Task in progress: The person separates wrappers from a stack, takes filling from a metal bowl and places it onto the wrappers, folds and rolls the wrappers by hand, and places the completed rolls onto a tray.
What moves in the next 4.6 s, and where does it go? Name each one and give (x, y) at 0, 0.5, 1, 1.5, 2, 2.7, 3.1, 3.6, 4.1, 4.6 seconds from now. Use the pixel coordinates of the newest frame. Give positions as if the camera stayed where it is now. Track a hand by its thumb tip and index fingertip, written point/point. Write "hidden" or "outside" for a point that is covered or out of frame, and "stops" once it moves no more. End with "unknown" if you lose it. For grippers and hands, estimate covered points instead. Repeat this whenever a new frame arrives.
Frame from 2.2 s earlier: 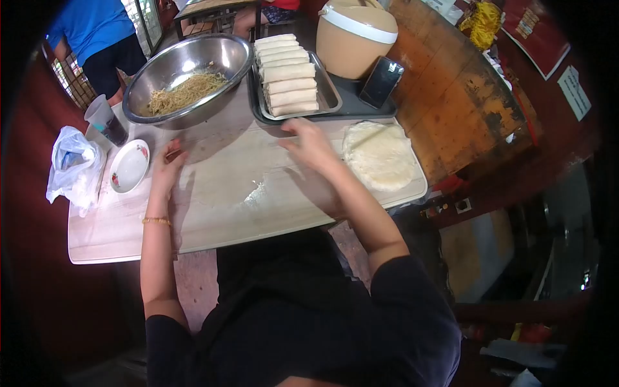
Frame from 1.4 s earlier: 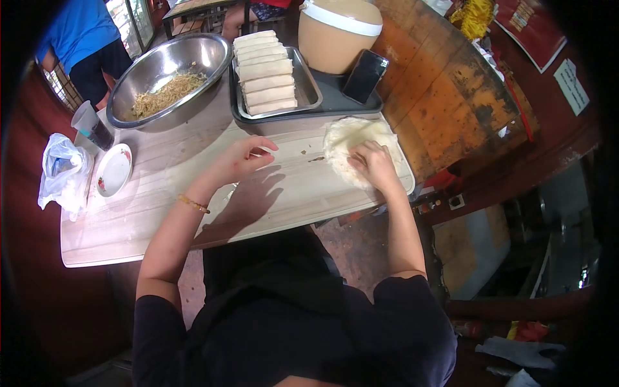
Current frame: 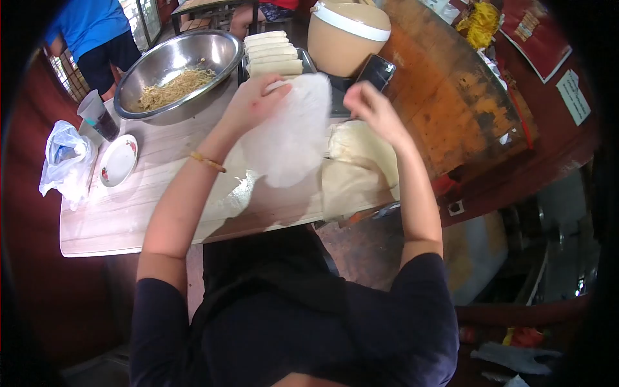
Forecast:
thin round white wrapper: (290, 131) (261, 143) (369, 133) (344, 156) stops
thin round white wrapper: (352, 189) (352, 189) (357, 210) (300, 147) (254, 164) (189, 172) (207, 158) (217, 159) (197, 105) (195, 133)
left hand: (290, 86)/(286, 86) (273, 97)/(265, 104) (361, 92)/(351, 85) (302, 184)/(285, 126) (229, 135)/(242, 124) (164, 147)/(177, 134) (171, 138)/(175, 154) (188, 139)/(197, 132) (147, 98)/(159, 91) (149, 106)/(153, 104)
right hand: (344, 99)/(349, 94) (340, 164)/(338, 138) (362, 183)/(367, 180) (305, 137)/(315, 113) (277, 142)/(283, 122) (224, 153)/(213, 129) (253, 132)/(250, 129) (237, 128)/(234, 119) (226, 86)/(226, 81) (217, 88)/(219, 87)

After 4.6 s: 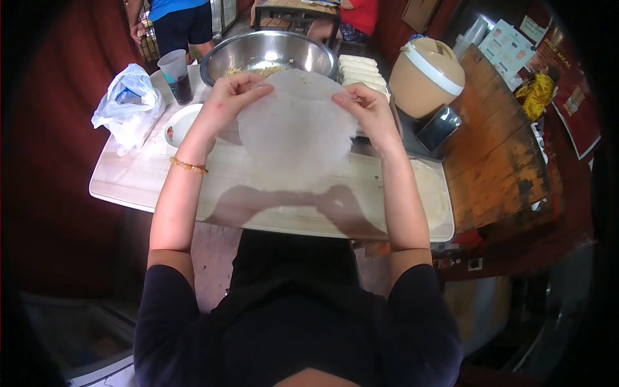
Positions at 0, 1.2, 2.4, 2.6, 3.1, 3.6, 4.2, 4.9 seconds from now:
thin round white wrapper: (296, 129) (293, 189) stops
handful of shredded vegetable filling: hidden hidden hidden hidden hidden (278, 92) (277, 76) (278, 74)
left hand: (267, 87)/(269, 87) (272, 115)/(272, 117) (265, 121)/(259, 129) (266, 122)/(260, 130) (260, 118)/(252, 127) stops
right hand: (335, 97)/(335, 97) (319, 104)/(312, 98) (281, 96)/(272, 90) (281, 99)/(274, 92) (283, 97)/(274, 89) (282, 99)/(273, 92) (279, 85)/(271, 73) (276, 85)/(274, 77)

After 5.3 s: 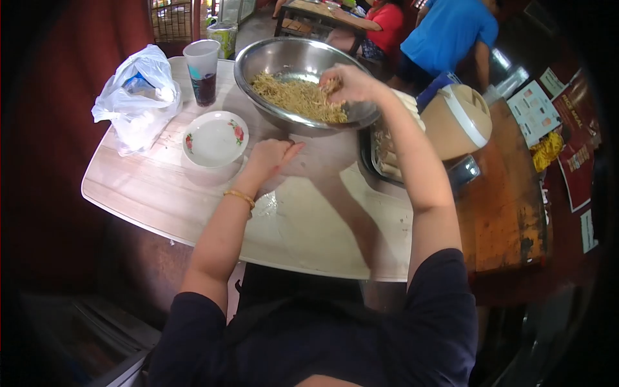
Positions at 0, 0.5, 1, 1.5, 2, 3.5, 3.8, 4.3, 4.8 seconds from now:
handful of shredded vegetable filling: (331, 87) (333, 199) (336, 208) (332, 206) (337, 207) (337, 209) (345, 208) (343, 209) (333, 210)
left hand: (302, 144)/(286, 153) (302, 145)/(291, 155) (337, 224)/(333, 179) (329, 216)/(332, 175) (329, 216)/(338, 175) (334, 220)/(334, 187) (343, 220)/(346, 179) (334, 221)/(340, 182) (328, 219)/(332, 187)
right hand: (332, 98)/(323, 84) (337, 207)/(329, 191) (340, 214)/(334, 194) (336, 215)/(335, 201) (339, 217)/(336, 196) (340, 217)/(336, 198) (351, 214)/(350, 192) (351, 215)/(350, 192) (335, 218)/(333, 195)

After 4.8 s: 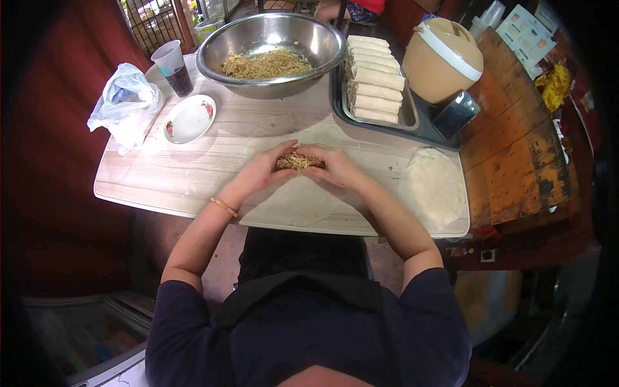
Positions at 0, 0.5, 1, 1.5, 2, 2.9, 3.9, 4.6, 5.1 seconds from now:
thin round white wrapper: (301, 182) (301, 182) (302, 180) (300, 180) (295, 177) (296, 177) (297, 174) (296, 167) (294, 168)
left hand: (295, 171)/(295, 139) (246, 132)/(242, 118) (297, 145)/(299, 138) (279, 145)/(284, 130) (252, 130)/(243, 121) (259, 152)/(252, 152) (280, 165)/(285, 155) (279, 177)/(276, 171) (271, 184)/(274, 172)
right hand: (304, 170)/(299, 147) (337, 133)/(343, 130) (332, 134)/(341, 134) (334, 134)/(340, 133) (332, 132)/(337, 129) (325, 144)/(336, 140) (318, 164)/(314, 151) (319, 171)/(320, 166) (325, 190)/(322, 176)

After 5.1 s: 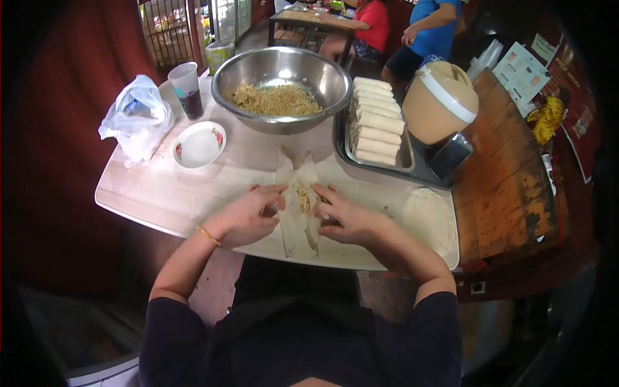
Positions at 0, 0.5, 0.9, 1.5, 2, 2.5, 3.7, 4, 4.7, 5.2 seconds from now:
thin round white wrapper: (300, 205) (301, 206) (301, 205) (303, 206) (299, 186) (298, 188) (298, 186) (299, 180) (303, 186) (299, 181)
left hand: (275, 217)/(279, 206) (282, 209)/(280, 204) (282, 220)/(284, 206) (284, 215)/(284, 204) (288, 203)/(285, 191) (290, 182)/(289, 160) (287, 199)/(288, 186) (295, 190)/(293, 184) (296, 181)/(300, 166) (302, 204)/(299, 181)
right hand: (325, 226)/(324, 213) (321, 231)/(319, 213) (321, 213)/(318, 206) (319, 216)/(313, 203) (309, 193)/(314, 193) (300, 182)/(306, 166) (304, 212)/(305, 198) (307, 191)/(308, 185) (298, 179)/(304, 177) (306, 167)/(311, 163)

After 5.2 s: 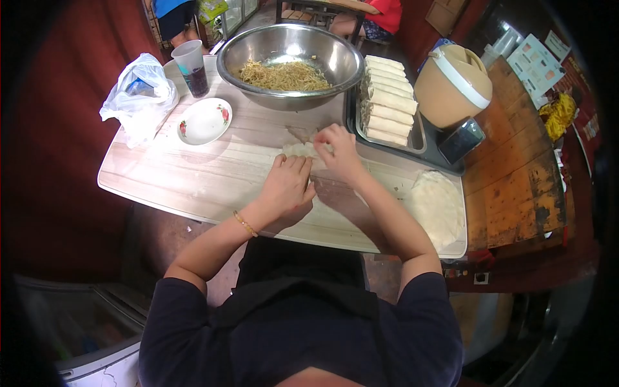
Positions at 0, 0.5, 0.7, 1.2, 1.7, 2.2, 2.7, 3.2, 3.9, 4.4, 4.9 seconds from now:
thin round white wrapper: (308, 158) (309, 154) (308, 154) (309, 155) (306, 151) (308, 150) (302, 145) (294, 135) (194, 110) (195, 115) (323, 136)
left hand: (311, 181)/(308, 158) (310, 174)/(307, 156) (302, 169)/(305, 152) (301, 160)/(303, 148) (302, 151)/(299, 143) (305, 154)/(295, 149) (300, 145)/(294, 122) (220, 168)/(219, 153) (170, 171)/(169, 162) (170, 171)/(171, 162) (253, 181)/(256, 170)
right hand: (315, 143)/(320, 140) (315, 172)/(314, 154) (317, 166)/(315, 150) (316, 160)/(312, 147) (315, 151)/(313, 141) (315, 148)/(312, 145) (310, 147)/(309, 133) (299, 140)/(303, 127) (195, 116)/(206, 106) (199, 119)/(207, 107) (327, 146)/(335, 137)

